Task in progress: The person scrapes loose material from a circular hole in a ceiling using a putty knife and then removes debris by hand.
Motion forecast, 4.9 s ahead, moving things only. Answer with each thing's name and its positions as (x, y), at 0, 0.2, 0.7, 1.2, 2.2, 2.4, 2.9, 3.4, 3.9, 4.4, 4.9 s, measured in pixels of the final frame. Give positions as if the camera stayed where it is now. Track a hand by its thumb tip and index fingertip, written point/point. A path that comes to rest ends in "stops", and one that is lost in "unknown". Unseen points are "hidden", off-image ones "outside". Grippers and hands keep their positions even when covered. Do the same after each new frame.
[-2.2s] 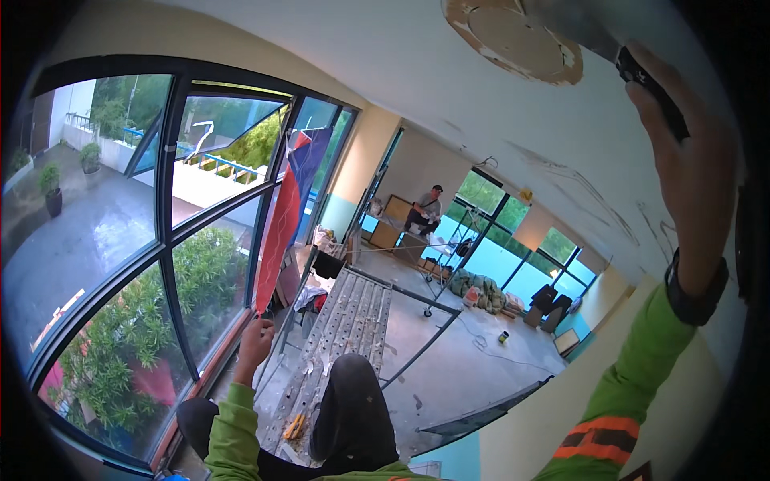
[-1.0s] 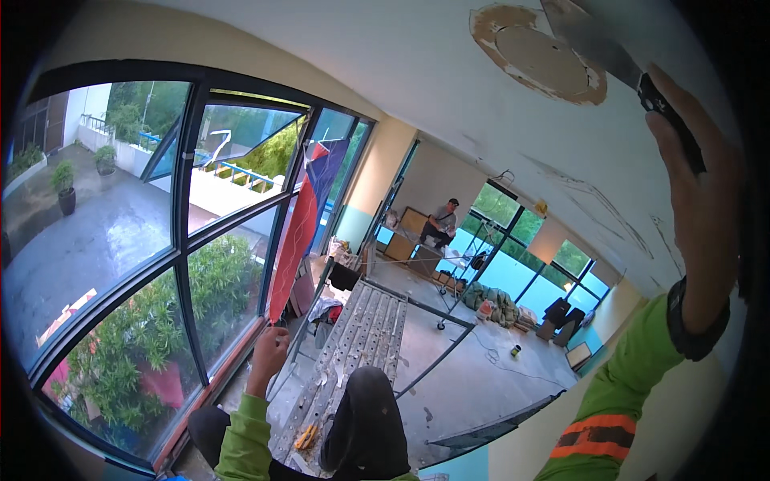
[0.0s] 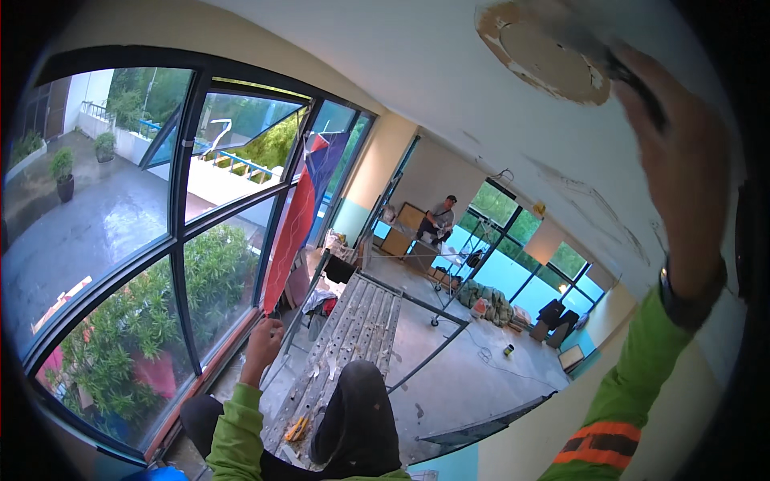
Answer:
putty knife with black handle: (598, 54) (621, 57) (611, 52) (560, 8) (366, 307) (292, 350) (279, 354) (280, 359) stops
left hand: (280, 330)/(278, 326) (283, 330)/(282, 326) (282, 328)/(281, 325) (283, 327)/(281, 324) (390, 142)/(390, 134) (459, 2)/(444, 1) outside (481, 1)/(474, 1) outside (462, 13)/(463, 18) (451, 3)/(448, 11)
right hand: (647, 96)/(640, 53) (639, 89)/(631, 45) (634, 81)/(625, 39) (616, 35)/outside (378, 321)/(377, 304) (300, 357)/(302, 346) (291, 368)/(293, 356) stops

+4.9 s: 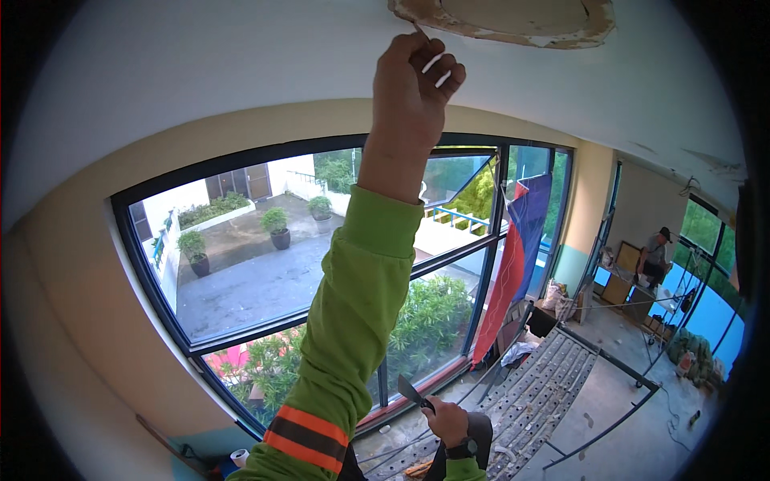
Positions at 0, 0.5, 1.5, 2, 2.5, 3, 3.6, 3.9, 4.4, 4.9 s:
putty knife with black handle: (416, 397) (421, 397) (417, 399) (450, 378) (602, 154) (599, 21) outside outside outside outside
left hand: (417, 37)/(422, 45) (416, 41)/(414, 40) (397, 38)/(395, 30) (420, 213)/(409, 192) (418, 388)/(420, 375) stops
right hand: (424, 411)/(429, 399) (427, 411)/(433, 398) (425, 414)/(432, 403) (454, 401)/(463, 389) (633, 206)/(636, 166) (651, 95)/(640, 32) (663, 64)/outside unknown

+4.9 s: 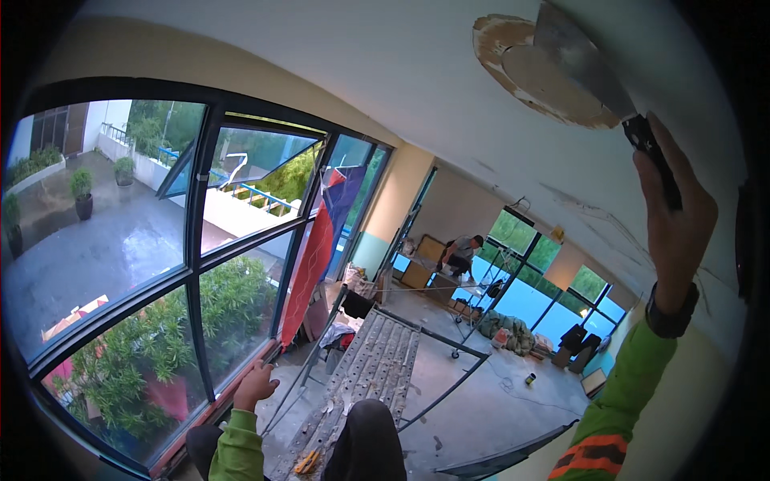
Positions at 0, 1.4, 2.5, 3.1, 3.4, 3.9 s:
putty knife with black handle: (617, 101) (602, 78) (615, 77) (609, 70) (611, 75) (605, 73)
right hand: (638, 158)/(644, 120) (637, 132)/(637, 83) (656, 142)/(653, 95) (652, 131)/(649, 82) (656, 131)/(654, 87) (651, 125)/(650, 83)

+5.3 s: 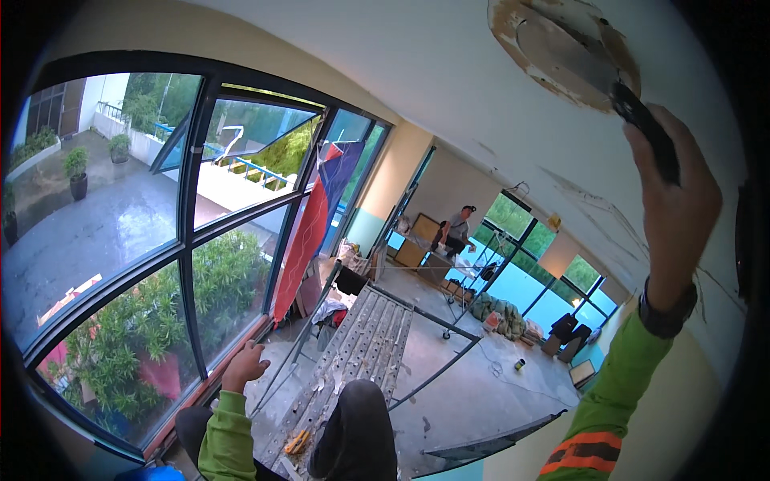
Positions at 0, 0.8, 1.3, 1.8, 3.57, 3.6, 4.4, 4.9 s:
putty knife with black handle: (608, 87) (591, 76) (582, 81) (590, 81) (580, 70) (578, 66) (604, 93) (593, 90)
right hand: (640, 137)/(653, 109) (624, 129)/(631, 100) (612, 125)/(619, 98) (622, 127)/(629, 94) (619, 105)/(627, 76) (615, 105)/(623, 76) (632, 132)/(642, 109) (620, 121)/(627, 92)

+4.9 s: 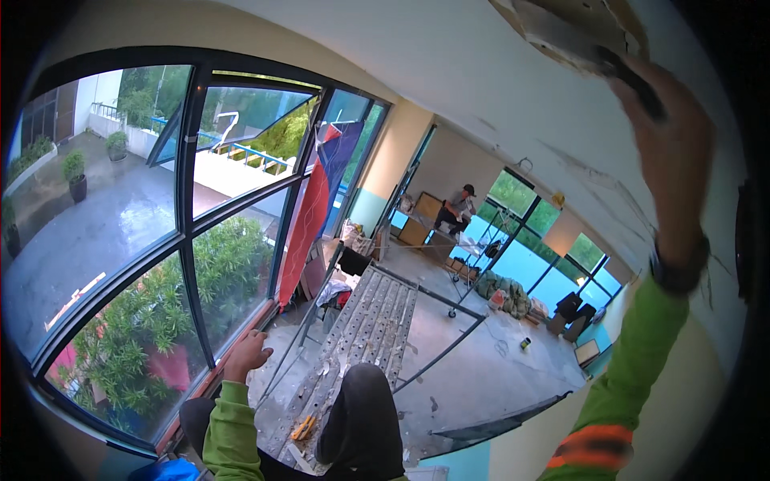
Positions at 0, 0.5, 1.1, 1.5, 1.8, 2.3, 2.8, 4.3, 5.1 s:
putty knife with black handle: (592, 54) (584, 43) (593, 37) (613, 91) (406, 285) (348, 250) (563, 53) (570, 40) (390, 267)
left hand: (271, 352)/(264, 338) (273, 352)/(267, 338) (270, 354)/(263, 339) (272, 349)/(266, 337) (261, 338)/(259, 328) (184, 376)/(180, 368) (193, 376)/(189, 368) (203, 375)/(198, 366) (226, 325)/(224, 314)
right hand: (623, 87)/(629, 57) (617, 76)/(624, 50) (623, 72)/(631, 40) (628, 152)/(649, 129) (401, 314)/(398, 310) (364, 276)/(365, 258) (572, 87)/(580, 71) (582, 79)/(592, 55) (399, 292)/(396, 287)

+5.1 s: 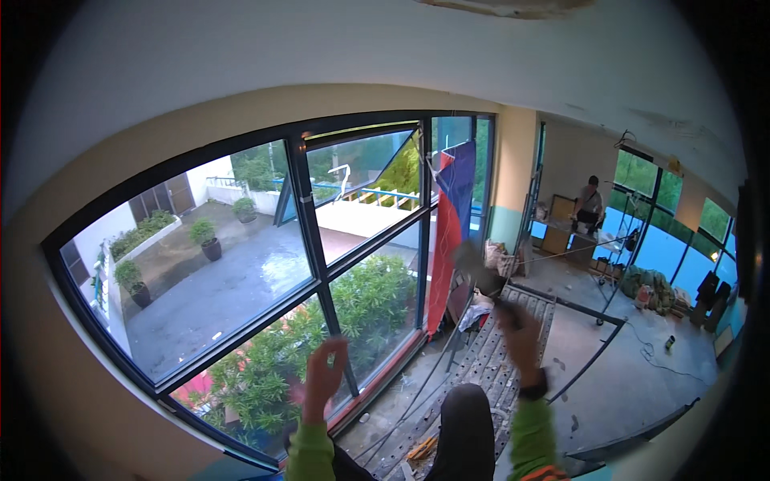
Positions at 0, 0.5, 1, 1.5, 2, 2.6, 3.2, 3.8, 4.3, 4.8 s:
putty knife with black handle: (491, 289) (370, 391) (362, 394) (361, 395) (361, 396) (360, 395) (361, 396) (365, 395) stops
left hand: (343, 352)/(342, 342) (386, 35)/(367, 28) (380, 2)/(369, 5) outside outside (393, 3)/(392, 2) (388, 0)/(391, 6) (419, 15)/(410, 13) (424, 11)/(416, 11) (420, 8)/(420, 13)
right hand: (500, 313)/(499, 308) (379, 403)/(385, 398) stops

